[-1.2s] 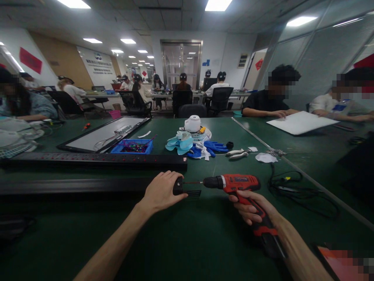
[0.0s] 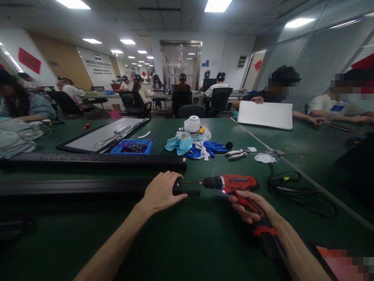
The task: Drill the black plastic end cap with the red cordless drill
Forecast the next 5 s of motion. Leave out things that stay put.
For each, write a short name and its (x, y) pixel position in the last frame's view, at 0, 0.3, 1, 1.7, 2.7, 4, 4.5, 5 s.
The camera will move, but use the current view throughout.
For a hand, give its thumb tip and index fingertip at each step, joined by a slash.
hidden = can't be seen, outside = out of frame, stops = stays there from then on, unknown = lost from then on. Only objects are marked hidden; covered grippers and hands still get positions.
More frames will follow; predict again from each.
left hand: (188, 195)/(183, 179) (188, 195)/(182, 179) (188, 196)/(182, 179) (185, 187)/(185, 175) (187, 194)/(184, 178) stops
right hand: (235, 192)/(235, 200) (235, 191)/(236, 200) (236, 191)/(235, 200) (237, 192)/(234, 199) (236, 192)/(224, 193) stops

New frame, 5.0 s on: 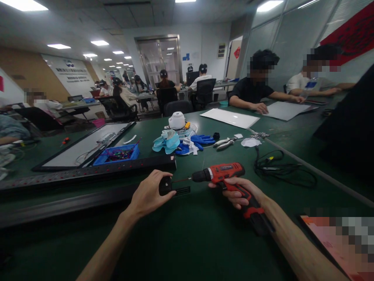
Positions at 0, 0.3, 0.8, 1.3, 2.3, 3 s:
right hand: (224, 180)/(211, 185) (224, 180)/(213, 186) (223, 180)/(222, 187) stops

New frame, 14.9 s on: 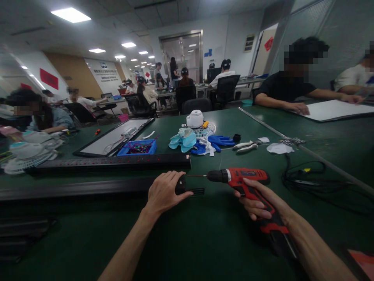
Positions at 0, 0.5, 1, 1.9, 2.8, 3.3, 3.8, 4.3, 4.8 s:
right hand: (241, 179)/(238, 195) (241, 180)/(236, 194) (241, 181)/(236, 196) (246, 185)/(233, 196) (244, 191)/(238, 197) (244, 192)/(237, 197) stops

